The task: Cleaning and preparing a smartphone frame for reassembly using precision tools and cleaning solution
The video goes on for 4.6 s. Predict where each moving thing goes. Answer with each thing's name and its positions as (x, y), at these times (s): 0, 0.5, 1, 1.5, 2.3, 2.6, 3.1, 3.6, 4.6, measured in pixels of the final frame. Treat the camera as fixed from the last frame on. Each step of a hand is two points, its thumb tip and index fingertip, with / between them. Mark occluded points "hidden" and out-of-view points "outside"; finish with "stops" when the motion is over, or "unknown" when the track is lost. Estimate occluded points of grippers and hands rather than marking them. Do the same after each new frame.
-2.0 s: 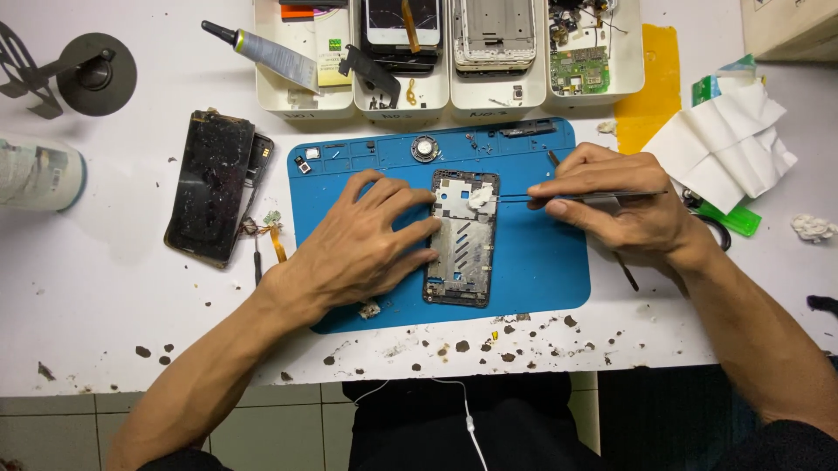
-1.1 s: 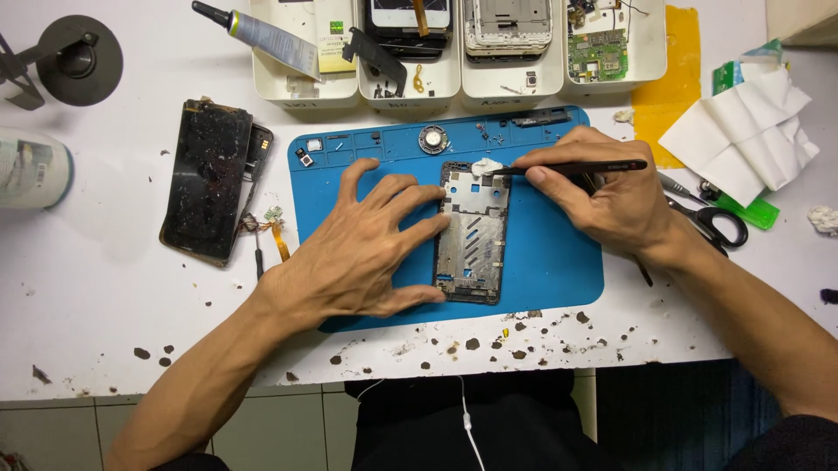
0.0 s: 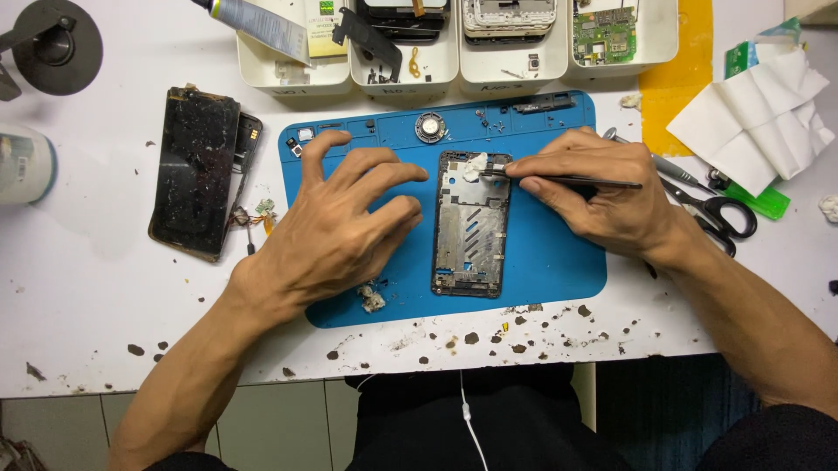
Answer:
black tweezers: (563, 178) (566, 176) (573, 145) (567, 162) (559, 166) (574, 183) (544, 194) (544, 192) (555, 202)
small white tissue wad: (475, 167) (481, 157) (479, 158) (477, 157) (473, 155) (482, 182) (457, 192) (456, 181) (468, 194)
left hand: (418, 211)/(404, 210) (440, 273)/(439, 223) stops
right hand: (524, 182)/(513, 168) (524, 177)/(516, 160) (535, 147)/(523, 139) (523, 162)/(515, 147) (516, 165)/(508, 148) (532, 190)/(524, 174) (507, 199)/(495, 181) (506, 198)/(497, 177) (520, 206)/(509, 188)

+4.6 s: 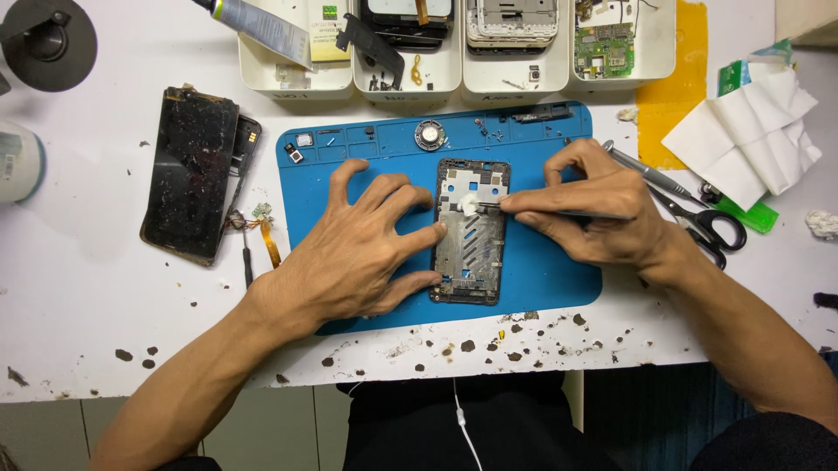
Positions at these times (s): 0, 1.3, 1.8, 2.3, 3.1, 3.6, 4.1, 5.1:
black tweezers: (554, 212) (605, 189) (589, 200) (633, 170) outside outside outside (572, 215)
small white tissue wad: (469, 203) (497, 201) (497, 203) (499, 172) outside outside (754, 1) (479, 219)
spray bottle with orange trigger head: (17, 162) (17, 162) outside outside (424, 208) (440, 221) (455, 239) (70, 209)
left hand: (437, 280)/(437, 230) (382, 253)/(369, 239) unknown
right hand: (519, 215)/(510, 198) (563, 200)/(549, 181) (551, 202)/(530, 192) (580, 172)/(557, 147) outside outside outside (529, 213)/(514, 207)

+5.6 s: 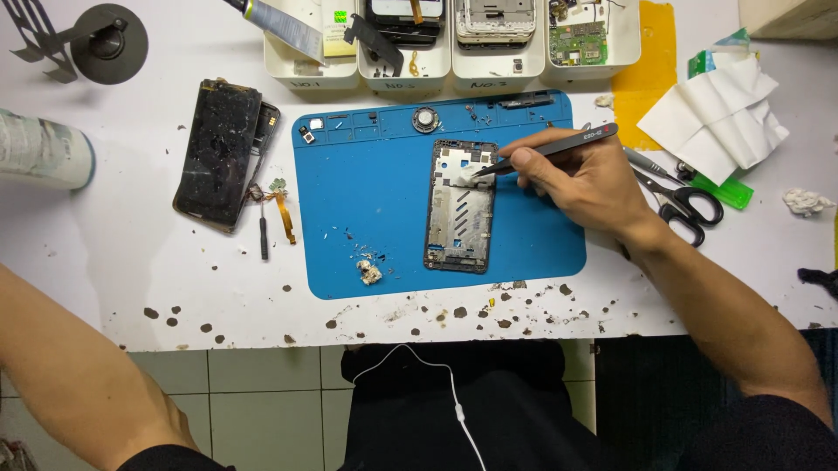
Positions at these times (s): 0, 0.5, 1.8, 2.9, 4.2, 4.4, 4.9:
black tweezers: (545, 150) (544, 149) (549, 155) (532, 163) (525, 179) (525, 156) (524, 174)
small white tissue wad: (465, 177) (464, 173) (469, 171) (457, 172) (450, 168) (453, 143) (450, 167)
right hand: (515, 155)/(501, 153) (515, 150)/(503, 150) (518, 152)/(506, 148) (498, 164)/(489, 154) (488, 198)/(482, 173) (487, 169)/(483, 148) (489, 191)/(484, 170)

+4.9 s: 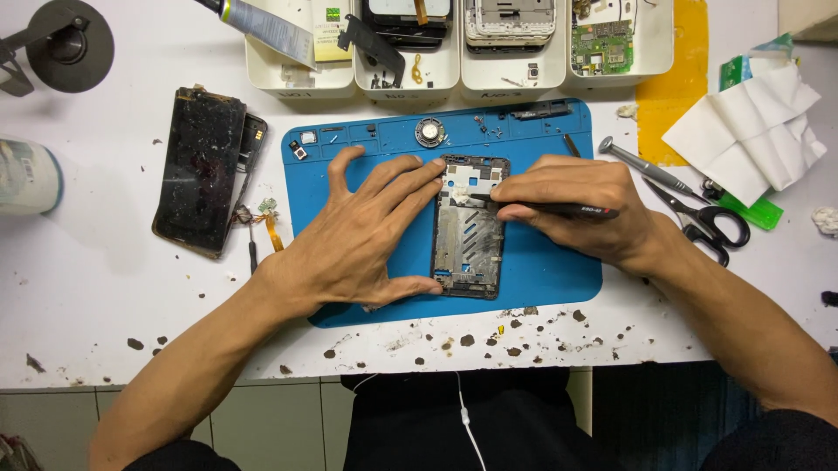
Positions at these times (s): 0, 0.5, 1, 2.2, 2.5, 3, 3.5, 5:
black tweezers: (543, 204) (542, 185) (542, 193) (553, 185) (556, 190) (553, 185) (563, 183) (534, 213)
small white tissue wad: (460, 194) (460, 167) (459, 180) (469, 170) (470, 176) (469, 167) (478, 170) (451, 199)
right hand: (503, 220)/(498, 198) (498, 194)/(494, 173) (499, 204)/(493, 185) (511, 193)/(505, 179) (513, 199)/(506, 179) (510, 193)/(504, 174) (516, 187)/(514, 173) (490, 226)/(485, 204)

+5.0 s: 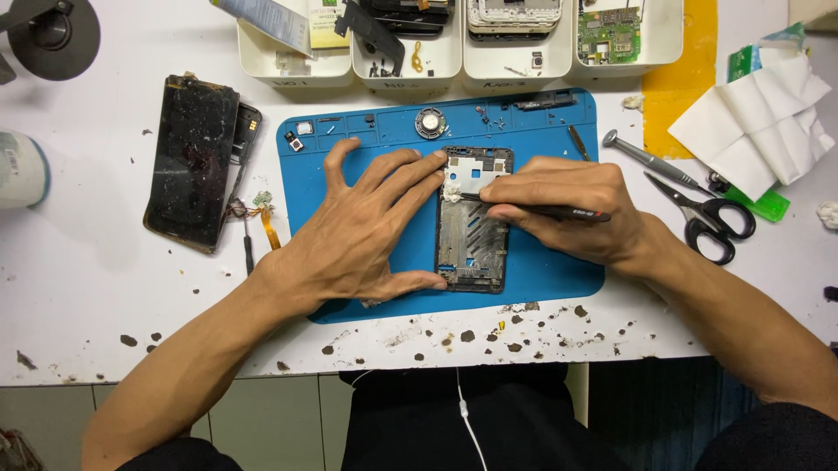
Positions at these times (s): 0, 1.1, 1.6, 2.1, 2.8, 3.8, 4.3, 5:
black tweezers: (537, 207) (535, 206) (538, 193) (533, 195) (536, 185) (557, 165) (556, 166) (566, 157)
small white tissue wad: (452, 192) (453, 188) (454, 174) (451, 173) (455, 164) (469, 161) (476, 163) (476, 166)
left hand: (451, 290)/(442, 173) (451, 291)/(440, 172) (451, 290)/(436, 171) (450, 291)/(438, 171) (451, 290)/(438, 169) (462, 282)/(460, 169) (469, 239)/(468, 170) (465, 244)/(463, 177)
right hand: (492, 220)/(487, 198) (491, 216)/(487, 193) (495, 202)/(490, 181) (491, 205)/(485, 182) (493, 194)/(488, 171) (509, 168)/(507, 154) (511, 172)/(506, 156) (518, 158)/(510, 150)

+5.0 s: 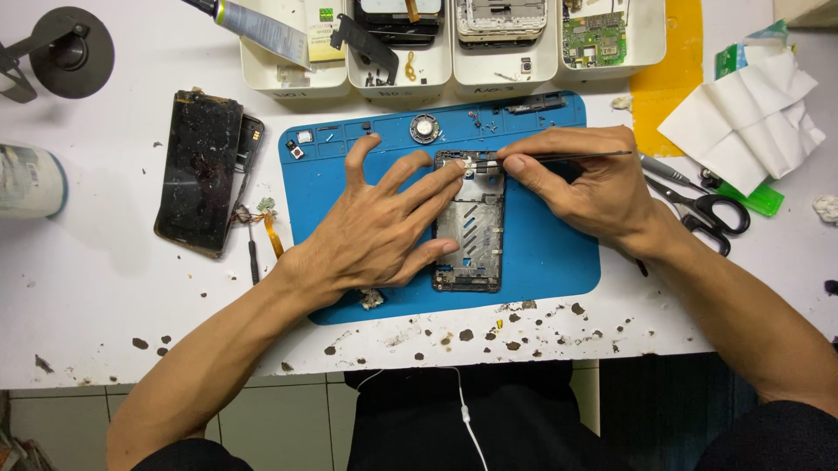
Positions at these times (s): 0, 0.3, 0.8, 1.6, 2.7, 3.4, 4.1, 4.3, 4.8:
black tweezers: (553, 157) (554, 156) (541, 173) (545, 187) (522, 206) (521, 210) (543, 189) stops
small white tissue wad: (467, 167) (467, 167) (460, 164) (461, 187) (443, 196) (443, 200) (460, 184) (458, 186) (467, 179)
left hand: (459, 244)/(456, 179) (456, 242)/(455, 180) (448, 246)/(444, 174) (448, 255)/(438, 172) stops
right hand: (507, 159)/(500, 152) (511, 156)/(502, 150) (491, 175)/(492, 165) (499, 196)/(494, 182) (479, 215)/(474, 198) (479, 223)/(471, 202) (499, 199)/(495, 182) (498, 200)/(493, 183) (495, 192)/(490, 172)

